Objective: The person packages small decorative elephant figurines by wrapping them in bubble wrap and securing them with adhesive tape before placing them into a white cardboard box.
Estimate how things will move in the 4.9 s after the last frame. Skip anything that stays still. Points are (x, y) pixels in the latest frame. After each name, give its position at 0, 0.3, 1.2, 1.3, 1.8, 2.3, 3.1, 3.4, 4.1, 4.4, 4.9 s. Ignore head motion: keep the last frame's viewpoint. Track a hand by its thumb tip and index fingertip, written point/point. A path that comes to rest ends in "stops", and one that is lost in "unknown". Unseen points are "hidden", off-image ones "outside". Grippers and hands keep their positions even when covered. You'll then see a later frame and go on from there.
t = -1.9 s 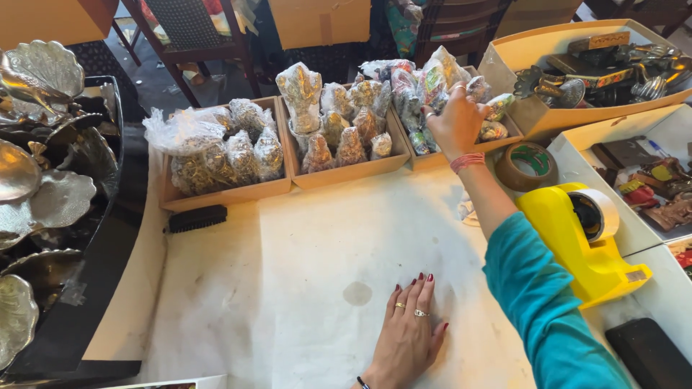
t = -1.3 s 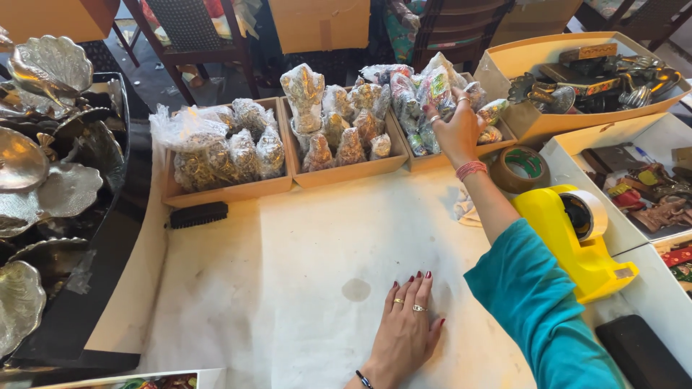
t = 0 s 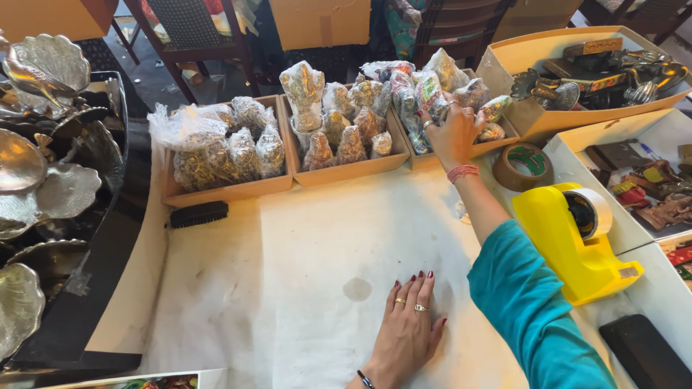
black and red painted animal figurine: hidden hidden hidden hidden outside outside (462, 254) (394, 263) (406, 293) (406, 286) (405, 277)
small white wiping cloth: (463, 211) (463, 211) (463, 211) (463, 211) (463, 211) (463, 211) (463, 211) (463, 211) (415, 248) (422, 249) (438, 222)
plastic-wrapped colourful figurine: (436, 104) (436, 107) (457, 141) stops
left hand: (442, 320)/(426, 276) (442, 320)/(427, 277) (443, 323)/(430, 280) (442, 325)/(429, 284) (441, 324)/(432, 282) (432, 327)/(422, 288) (436, 314)/(410, 267) (390, 274)/(389, 260) (412, 291)/(406, 262) (408, 285)/(404, 259) (401, 285)/(397, 262)
right hand: (421, 112)/(443, 92) (417, 111)/(440, 94) (443, 252)/(446, 229) (457, 242)/(474, 214) (673, 203)/(675, 194) outside (453, 208)/(457, 201) (406, 230)/(394, 238) (419, 258)/(410, 252) (427, 275)/(410, 250) (457, 218)/(440, 208)

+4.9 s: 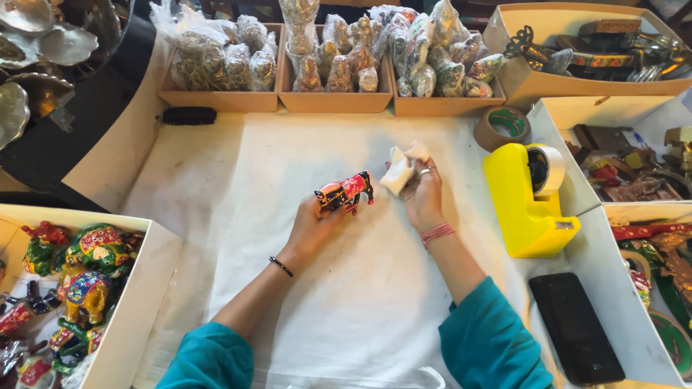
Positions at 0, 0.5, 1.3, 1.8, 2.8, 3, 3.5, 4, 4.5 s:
black and red painted animal figurine: (345, 192) (346, 192) (336, 199) (326, 192) (330, 192) (331, 194) (320, 179) (340, 191) (325, 182)
small white wiping cloth: (403, 166) (398, 176) (346, 182) (345, 171) (351, 172) (351, 171) (342, 176) (360, 178) (358, 186)
left hand: (347, 207)/(349, 187) (348, 207)/(350, 186) (349, 211)/(352, 196) (338, 201)/(334, 181) (342, 202)/(338, 178) (343, 203)/(340, 177) (325, 190)/(326, 179) (340, 202)/(342, 190) (325, 191)/(330, 184)
right hand: (418, 162)/(405, 152) (394, 176)/(420, 137) (367, 201)/(350, 177) (355, 196)/(345, 175) (363, 195)/(350, 175) (365, 196)/(354, 172) (364, 199)/(348, 176) (370, 182)/(363, 169) (365, 185)/(359, 185)

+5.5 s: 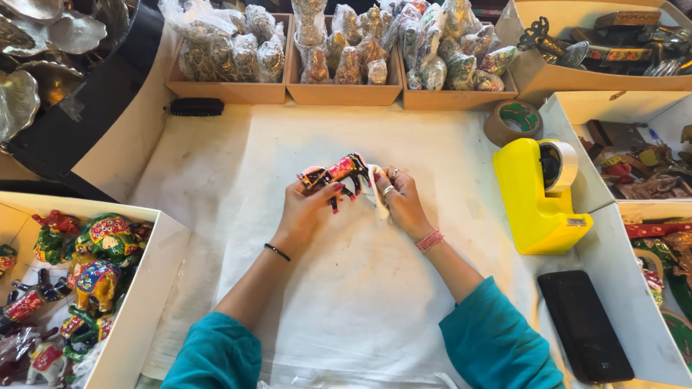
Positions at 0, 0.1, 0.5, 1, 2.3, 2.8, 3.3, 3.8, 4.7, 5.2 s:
black and red painted animal figurine: (336, 175) (346, 189) (350, 192) (336, 177) (339, 189) (336, 184) (339, 189) (338, 185) (335, 182) (326, 184)
small white wiping cloth: (376, 189) (380, 189) (378, 188) (364, 184) (368, 181) (367, 180) (369, 178) (369, 178) (366, 180) (345, 174)
left hand: (337, 186)/(335, 179) (343, 195)/(344, 185) (356, 208)/(358, 191) (336, 185)/(335, 173) (350, 204)/(344, 188) (344, 197)/(337, 180) (350, 201)/(338, 185) (349, 198)/(334, 184) (345, 194)/(334, 179) (343, 196)/(337, 176)
right hand: (379, 172)/(376, 185) (381, 171)/(374, 184) (382, 170)/(373, 182) (376, 174)/(372, 187) (378, 169)/(373, 182) (374, 173)/(370, 175) (372, 184)/(372, 173) (372, 185)/(376, 171) (370, 190)/(371, 174) (361, 196)/(348, 169)

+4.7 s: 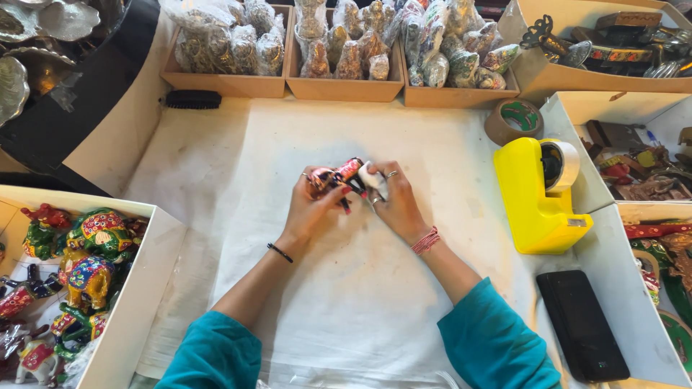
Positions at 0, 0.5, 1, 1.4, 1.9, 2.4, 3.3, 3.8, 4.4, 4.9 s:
black and red painted animal figurine: (337, 177) (328, 179) (341, 183) (346, 184) (344, 179) (353, 172) (341, 176) (353, 171) (354, 183) (341, 175)
small white wiping cloth: (369, 176) (348, 169) (355, 158) (355, 152) (356, 152) (336, 166) (365, 156) (346, 167) (368, 159) (363, 179)
left hand: (347, 190)/(337, 175) (345, 192)/(339, 171) (349, 195)/(345, 181) (349, 195)/(347, 179) (349, 193)/(346, 190) (346, 198)/(343, 186) (351, 194)/(342, 188) (347, 197)/(344, 189) (363, 206)/(355, 193) (342, 190)/(329, 165)
right hand: (372, 187)/(374, 170) (364, 192)/(352, 165) (370, 190)/(354, 161) (369, 190)/(356, 159) (367, 187)/(357, 162) (344, 212)/(336, 183) (362, 191)/(358, 167) (365, 203)/(348, 174) (379, 181)/(369, 162) (366, 187)/(359, 166)

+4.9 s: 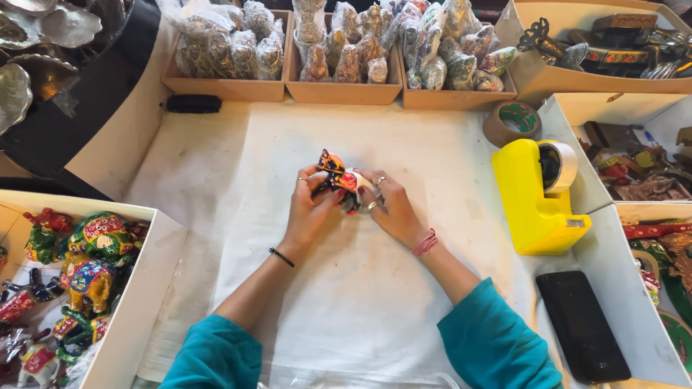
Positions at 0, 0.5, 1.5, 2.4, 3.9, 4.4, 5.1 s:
black and red painted animal figurine: (339, 178) (342, 174) (364, 189) (371, 196) (374, 206) (378, 213) (376, 204)
small white wiping cloth: (361, 183) (371, 184) (369, 186) (370, 177) (370, 174) (376, 175) (378, 167)
left hand: (340, 193)/(328, 168) (352, 196)/(305, 151) (371, 226)/(340, 164) (376, 226)/(361, 179) (374, 232)/(366, 186) (374, 242)/(375, 192) (372, 228)/(372, 190)
right hand: (365, 190)/(358, 170) (368, 186)/(363, 176) (375, 180)/(364, 169) (388, 166)/(372, 170) (380, 171)/(381, 172) (385, 169)/(383, 170) (391, 163)/(388, 164)

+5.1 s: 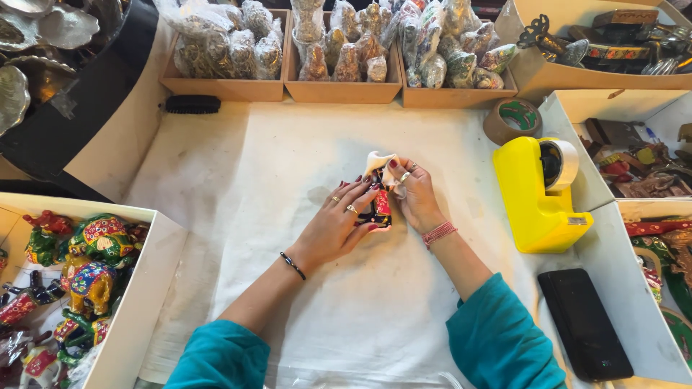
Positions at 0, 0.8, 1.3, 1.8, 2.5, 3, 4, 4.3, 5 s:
black and red painted animal figurine: (377, 203) (373, 185) (362, 189) (348, 188) (355, 189) (358, 189) (361, 184) (348, 178) (339, 173)
small white wiping cloth: (379, 165) (380, 162) (377, 144) (352, 162) (362, 156) (368, 156) (366, 167) (365, 153) (354, 171)
left hand: (374, 227)/(373, 188) (355, 209)/(363, 178) (363, 210)/(358, 174) (351, 201)/(349, 178) (357, 202)/(352, 178) (358, 205)/(358, 179) (357, 206)/(353, 176) (349, 197)/(339, 167) (346, 194)/(336, 165)
right hand: (393, 162)/(389, 163) (400, 159)/(392, 159) (386, 167)/(385, 152) (370, 196)/(351, 174) (380, 194)/(363, 164) (365, 194)/(370, 156) (372, 182)/(373, 175) (360, 196)/(367, 175) (348, 208)/(362, 178)

